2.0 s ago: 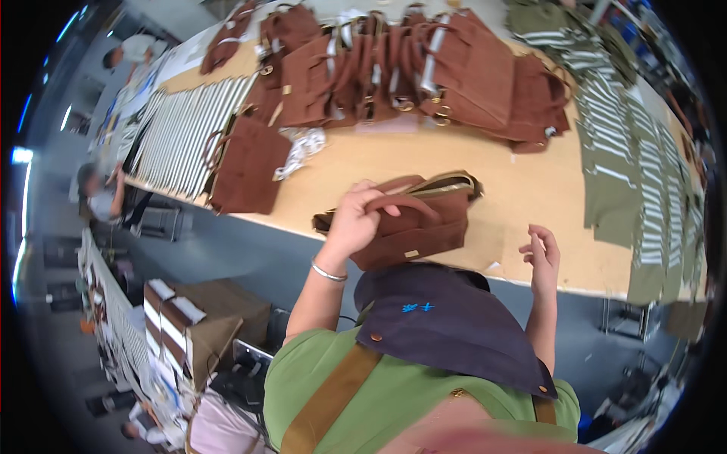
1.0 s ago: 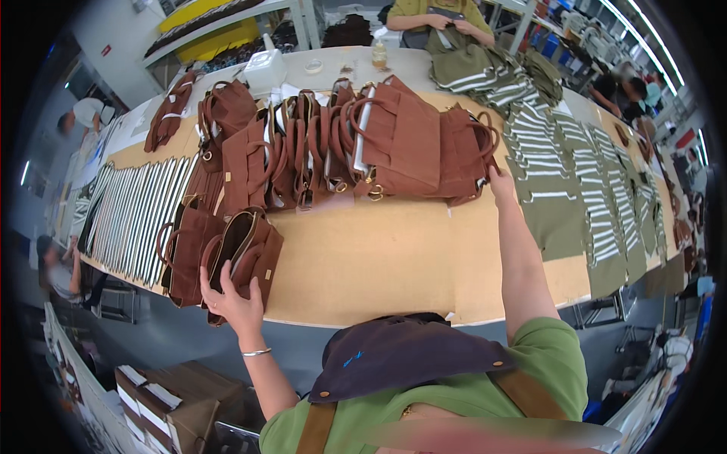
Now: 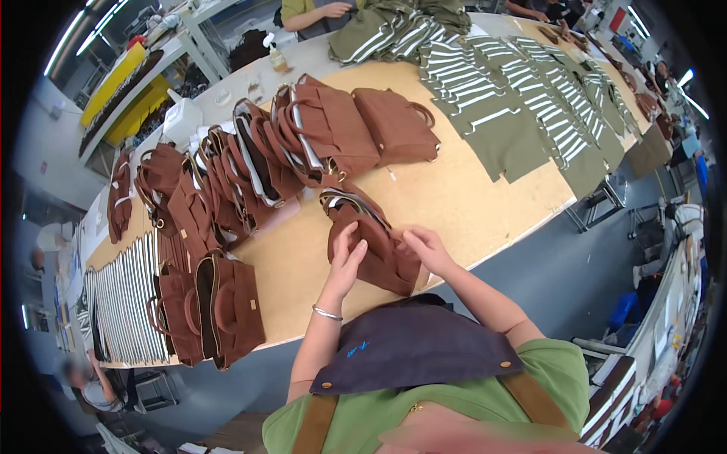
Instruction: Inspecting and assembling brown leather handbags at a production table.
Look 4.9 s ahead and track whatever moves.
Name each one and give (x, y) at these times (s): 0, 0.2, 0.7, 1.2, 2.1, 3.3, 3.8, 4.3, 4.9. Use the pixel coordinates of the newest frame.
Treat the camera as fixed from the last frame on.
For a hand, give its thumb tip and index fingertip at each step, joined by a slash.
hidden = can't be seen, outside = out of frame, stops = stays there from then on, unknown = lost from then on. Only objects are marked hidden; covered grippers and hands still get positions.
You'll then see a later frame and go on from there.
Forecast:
brown leather handbag: (373, 241) (372, 241) (363, 242) (353, 244) (375, 252) (372, 264) (376, 262) (370, 262) (365, 265)
left hand: (364, 242)/(359, 225) (367, 232)/(357, 215) (399, 249)/(388, 239) (265, 283)/(265, 279) (355, 247)/(355, 230) (376, 279)/(373, 273) (387, 277)/(383, 274) (380, 275)/(368, 266) (379, 283)/(375, 242)
right hand: (397, 246)/(391, 233) (389, 229)/(385, 218) (381, 212)/(386, 181) (444, 192)/(439, 183) (401, 259)/(387, 262) (382, 254)/(383, 248) (399, 254)/(395, 256) (395, 257)/(385, 258) (392, 261)/(384, 259)

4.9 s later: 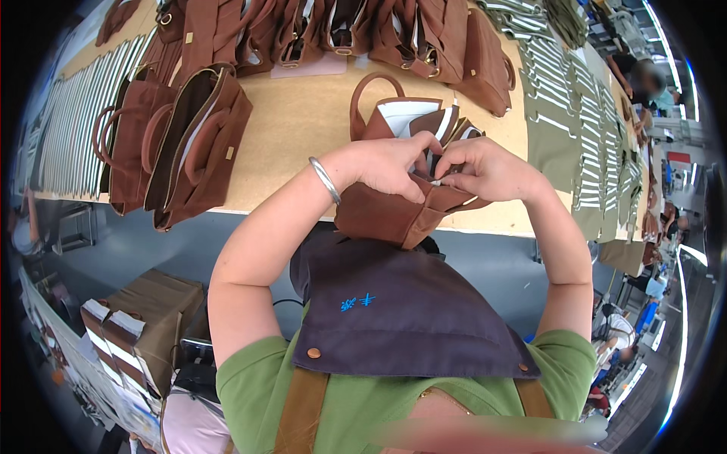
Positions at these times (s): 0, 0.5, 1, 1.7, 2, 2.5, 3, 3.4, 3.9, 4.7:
left hand: (422, 202)/(433, 155) (427, 197)/(418, 184) (425, 193)/(417, 187) (425, 192)/(415, 188) (425, 191)/(416, 187) (427, 191)/(417, 189) (429, 201)/(421, 197) (432, 203)/(420, 199) (429, 200)/(418, 197) (416, 204)/(418, 185)
right hand: (449, 187)/(439, 180) (448, 182)/(439, 174) (444, 185)/(434, 178) (446, 187)/(435, 181) (446, 185)/(436, 181) (443, 194)/(435, 185) (466, 187)/(441, 192) (445, 187)/(436, 190) (446, 195)/(436, 193) (440, 201)/(434, 194)

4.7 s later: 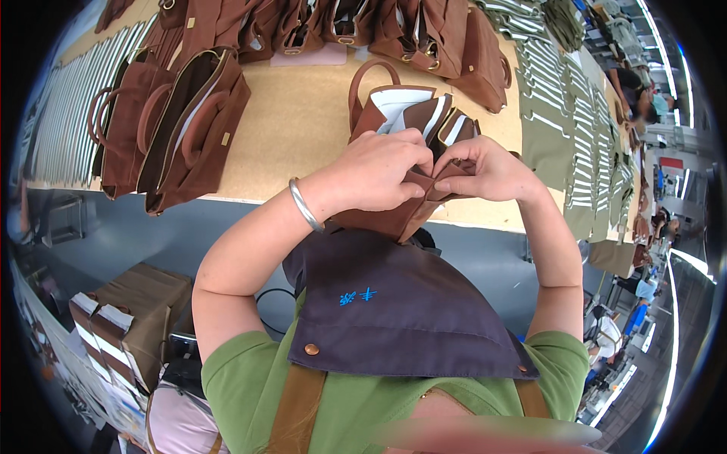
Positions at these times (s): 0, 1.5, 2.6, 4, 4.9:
brown leather handbag: (409, 159) (413, 153) (408, 147) (406, 147) (396, 149)
left hand: (415, 191)/(417, 172) (415, 174)/(415, 158) (423, 155)/(414, 153) (424, 165)/(418, 164) (425, 175)/(420, 168)
right hand: (439, 188)/(433, 181) (444, 155)/(435, 150) (437, 149)/(432, 144) (435, 162)/(430, 156) (440, 160)/(437, 156)

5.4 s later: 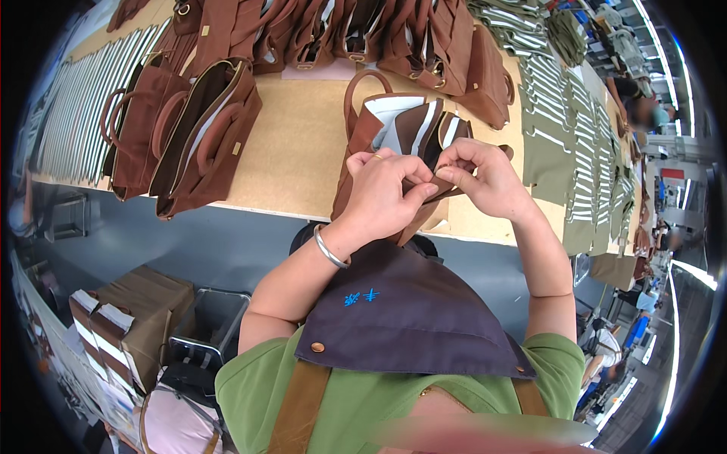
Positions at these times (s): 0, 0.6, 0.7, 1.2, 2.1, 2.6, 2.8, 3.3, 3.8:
left hand: (432, 190)/(424, 188) (349, 128)/(368, 121) (350, 131)/(367, 129) (406, 147)/(417, 138) (373, 161)/(373, 146) (382, 147)/(403, 125) (370, 160)/(375, 158) (386, 136)/(386, 119) (379, 157)/(381, 136)
right hand: (442, 173)/(444, 171) (445, 170)/(446, 167) (461, 163)/(461, 158) (455, 177)/(455, 168) (442, 169)/(456, 165) (409, 163)/(412, 145) (403, 172)/(404, 150) (411, 160)/(410, 155) (396, 144)/(394, 142)

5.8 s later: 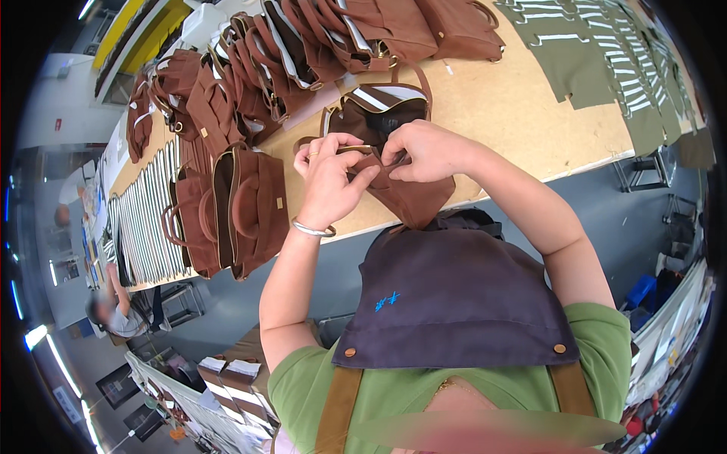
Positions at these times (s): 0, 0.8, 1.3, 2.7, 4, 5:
left hand: (373, 174)/(365, 169) (372, 168)/(366, 164) (379, 161)/(372, 157) (379, 157)/(370, 163) (377, 170)/(372, 163) (370, 177)/(368, 171)
right hand: (399, 174)/(392, 166) (393, 172)/(394, 167) (394, 154)/(387, 148) (392, 158)/(390, 155) (391, 181)/(393, 165) (381, 191)/(388, 181)

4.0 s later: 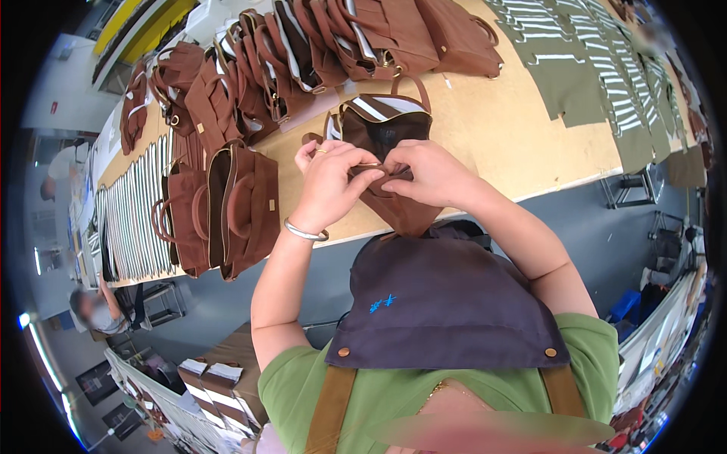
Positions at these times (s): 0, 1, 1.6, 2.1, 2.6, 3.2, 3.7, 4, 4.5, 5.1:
left hand: (376, 176)/(371, 168) (369, 182)/(368, 176) (371, 186)/(369, 181) (371, 188)/(368, 182) (374, 187)/(369, 183) (367, 181)/(361, 179) (350, 174)/(348, 164) (368, 183)/(370, 171) (381, 167)/(377, 166) (382, 174)/(376, 165)
right hand: (389, 188)/(391, 172) (379, 197)/(386, 188) (382, 203)/(392, 194) (381, 200)/(387, 194) (382, 199)/(388, 191) (430, 178)/(417, 165) (427, 172)/(419, 159) (423, 172)/(415, 160) (420, 160)/(410, 158) (421, 168)/(415, 165)

